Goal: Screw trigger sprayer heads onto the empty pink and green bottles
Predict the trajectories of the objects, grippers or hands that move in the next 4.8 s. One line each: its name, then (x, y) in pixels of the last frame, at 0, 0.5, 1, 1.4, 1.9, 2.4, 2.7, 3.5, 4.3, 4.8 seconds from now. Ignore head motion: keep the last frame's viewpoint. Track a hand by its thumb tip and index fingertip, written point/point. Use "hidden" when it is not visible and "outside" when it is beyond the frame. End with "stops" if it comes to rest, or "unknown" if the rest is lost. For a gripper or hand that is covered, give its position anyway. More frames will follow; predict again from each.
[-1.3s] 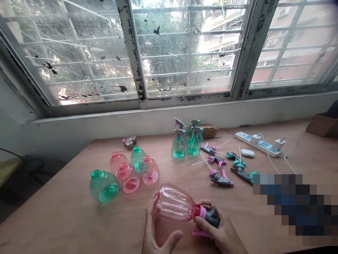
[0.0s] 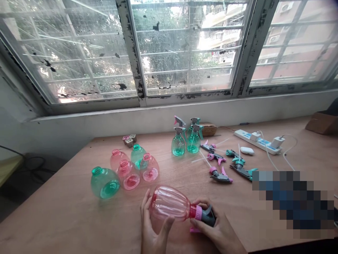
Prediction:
pink plastic bottle: (171, 204) (173, 200) (174, 201) (176, 198) (174, 199) (173, 203) (175, 200) (172, 204) (175, 200) (176, 200)
left hand: (168, 212)/(153, 194) (171, 216)/(154, 193) (175, 216)/(156, 192) (172, 214)/(156, 193) (170, 213)/(156, 193) (167, 211)/(154, 193) (176, 219)/(156, 194) (169, 214)/(155, 194) (173, 214)/(157, 193) (172, 214)/(158, 193)

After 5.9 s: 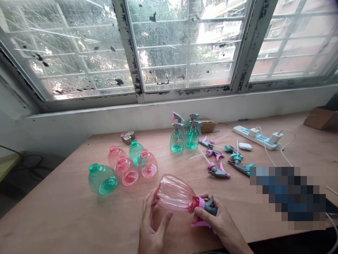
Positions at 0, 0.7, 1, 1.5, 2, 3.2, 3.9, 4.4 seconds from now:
pink plastic bottle: (176, 194) (168, 196) (167, 199) (166, 201) (172, 192) (183, 148) stops
pink and grey sprayer head: (209, 206) (200, 207) (200, 204) (199, 207) (207, 193) (187, 131) stops
pink plastic bottle: (148, 164) (148, 164) (148, 164) (148, 164) (148, 164) (148, 164) (158, 168) (165, 175)
pink and grey sprayer head: (218, 171) (218, 171) (218, 171) (218, 171) (218, 171) (218, 171) (216, 192) (202, 190)
left hand: (166, 210)/(156, 191) (157, 206)/(148, 193) (151, 210)/(147, 196) (157, 203)/(150, 193) (157, 206)/(156, 191) (166, 203)/(170, 200) (164, 171)/(158, 158) (159, 194)/(151, 184)
right hand: (195, 208)/(196, 203) (200, 202)/(196, 197) (197, 208)/(195, 203) (196, 202)/(195, 209) (207, 193)/(201, 187) (201, 138)/(203, 131) (212, 198)/(209, 181) (202, 195)/(197, 183)

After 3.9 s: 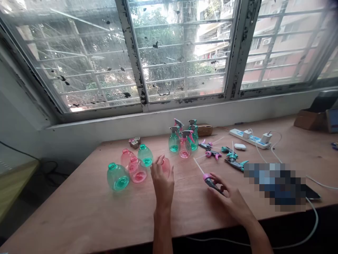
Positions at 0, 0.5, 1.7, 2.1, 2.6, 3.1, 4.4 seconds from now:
pink plastic bottle: (164, 167) (170, 173) (162, 184) (156, 184) (177, 183) (177, 179) (177, 185)
pink and grey sprayer head: (213, 183) (201, 181) (225, 179) (231, 190) (216, 194) (215, 196) (219, 195)
left hand: (170, 165)/(165, 155) (166, 184)/(159, 177) (176, 190)/(149, 174) (169, 189)/(140, 174) (187, 195)/(158, 172) (175, 190)/(159, 176) (171, 199)/(159, 178)
right hand: (210, 188)/(208, 175) (201, 184)/(197, 177) (228, 179)/(224, 172) (233, 187)/(226, 180) (202, 195)/(202, 187) (198, 197)/(200, 188) (200, 198)/(202, 190)

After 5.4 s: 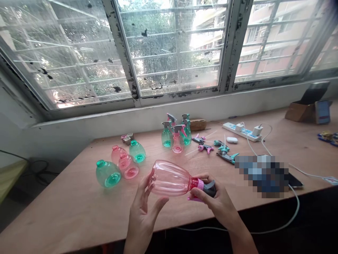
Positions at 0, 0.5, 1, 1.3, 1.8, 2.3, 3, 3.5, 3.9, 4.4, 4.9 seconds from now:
left hand: (164, 194)/(151, 173) (166, 191)/(154, 172) (168, 191)/(154, 171) (166, 185)/(155, 170) (168, 187)/(153, 170) (170, 190)/(160, 174) (169, 193)/(155, 171) (167, 193)/(154, 170) (169, 188)/(153, 169) (165, 185)/(153, 171) (167, 194)/(152, 172)

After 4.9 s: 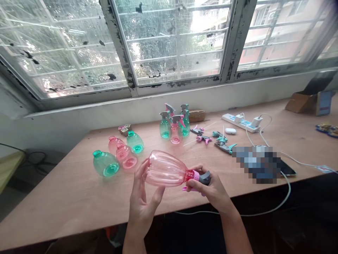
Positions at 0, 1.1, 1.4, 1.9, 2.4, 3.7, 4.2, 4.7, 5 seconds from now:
left hand: (163, 182)/(148, 162) (162, 182)/(147, 161) (160, 178)/(146, 161) (160, 180)/(146, 161) (162, 178)/(147, 162) (163, 184)/(149, 161) (160, 183)/(145, 161) (162, 182)/(147, 161) (159, 176)/(145, 161)

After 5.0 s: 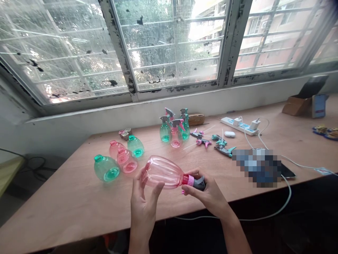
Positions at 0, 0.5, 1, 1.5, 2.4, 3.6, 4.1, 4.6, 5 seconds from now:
left hand: (161, 179)/(147, 165) (163, 181)/(146, 165) (158, 183)/(145, 168) (164, 183)/(148, 167) (163, 186)/(147, 166) (161, 184)/(145, 164) stops

